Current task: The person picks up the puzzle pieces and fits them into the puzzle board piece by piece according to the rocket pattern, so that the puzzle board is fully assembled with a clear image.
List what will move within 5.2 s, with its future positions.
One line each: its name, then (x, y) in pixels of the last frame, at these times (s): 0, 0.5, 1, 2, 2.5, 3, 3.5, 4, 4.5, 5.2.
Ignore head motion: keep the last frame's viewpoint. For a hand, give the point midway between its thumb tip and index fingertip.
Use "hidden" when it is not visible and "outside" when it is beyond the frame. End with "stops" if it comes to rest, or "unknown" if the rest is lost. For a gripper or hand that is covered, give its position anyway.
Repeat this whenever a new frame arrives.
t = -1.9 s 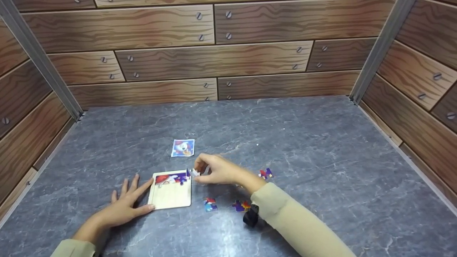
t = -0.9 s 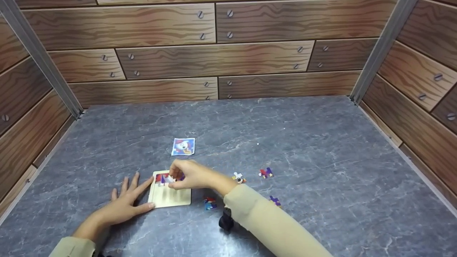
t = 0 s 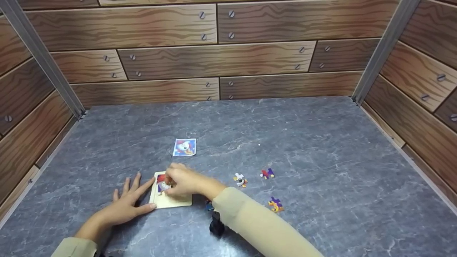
white, black and orange puzzle piece: (241, 180) (241, 180) (241, 180) (241, 180) (241, 180) (241, 180) (240, 180) (240, 180) (235, 175) (210, 177)
right hand: (177, 191) (174, 192) (168, 191) (191, 179) (222, 173) (246, 173) (248, 181) (249, 183) (245, 178) (221, 180)

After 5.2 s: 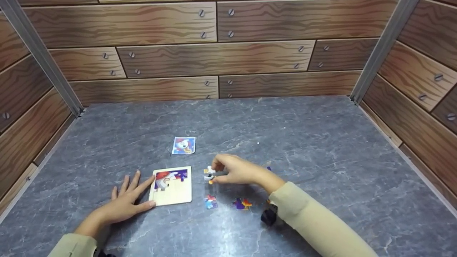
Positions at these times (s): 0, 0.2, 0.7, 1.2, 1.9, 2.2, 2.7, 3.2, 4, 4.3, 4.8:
white, black and orange puzzle piece: (209, 175) (198, 175) (181, 178) (172, 184) stops
right hand: (220, 178) (209, 179) (193, 180) (187, 186) (179, 185) (180, 187) (179, 188) (181, 185) (204, 176) (218, 172) (236, 168)

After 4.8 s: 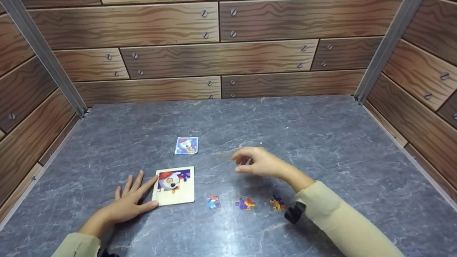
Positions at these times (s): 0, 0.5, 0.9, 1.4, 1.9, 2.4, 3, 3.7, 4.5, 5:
red and purple puzzle piece: (269, 172) (269, 172) (269, 172) (269, 172) (269, 173) (269, 172) (265, 169) (245, 167) (221, 170) (208, 173)
right hand: (239, 168) (263, 166) (276, 168) (278, 172) (278, 175) (279, 176) (275, 173) (256, 171) (234, 174) (220, 176)

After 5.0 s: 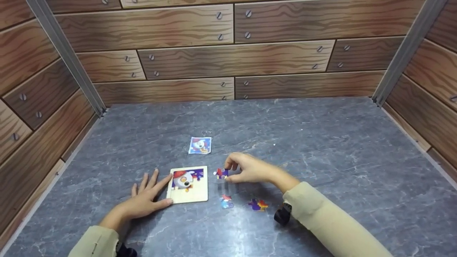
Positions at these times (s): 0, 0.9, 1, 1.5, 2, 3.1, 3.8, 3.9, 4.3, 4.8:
red and purple puzzle piece: (221, 173) (205, 178) (202, 179) (198, 179) stops
right hand: (233, 177) (216, 181) (215, 181) (212, 183) (210, 184) (204, 184) (206, 187) (206, 186) (219, 184) (231, 190)

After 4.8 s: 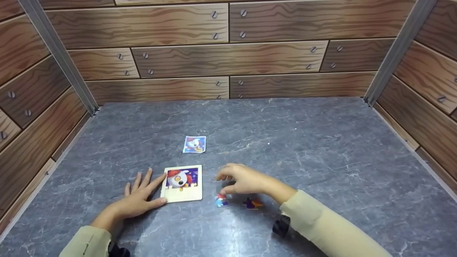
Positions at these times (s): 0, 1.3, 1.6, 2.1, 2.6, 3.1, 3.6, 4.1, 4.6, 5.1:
blue and red puzzle piece: (221, 201) (221, 201) (221, 202) (219, 197) (215, 190) (202, 186) (188, 183) (176, 186) (172, 193) (170, 194)
right hand: (225, 189) (232, 204) (231, 204) (231, 199) (226, 195) (214, 190) (200, 187) (189, 190) (187, 195) (180, 195)

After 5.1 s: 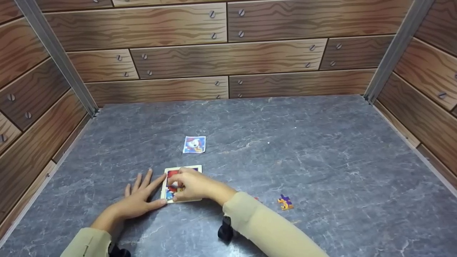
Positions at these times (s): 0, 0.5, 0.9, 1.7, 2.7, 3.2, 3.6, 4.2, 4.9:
purple, red and orange puzzle piece: (256, 199) (256, 199) (256, 199) (256, 199) (256, 199) (255, 203) (254, 205) (247, 193) (232, 191)
right hand: (180, 195) (180, 196) (187, 189) (226, 180) (263, 202) (262, 206) (263, 206) (256, 196) (241, 194)

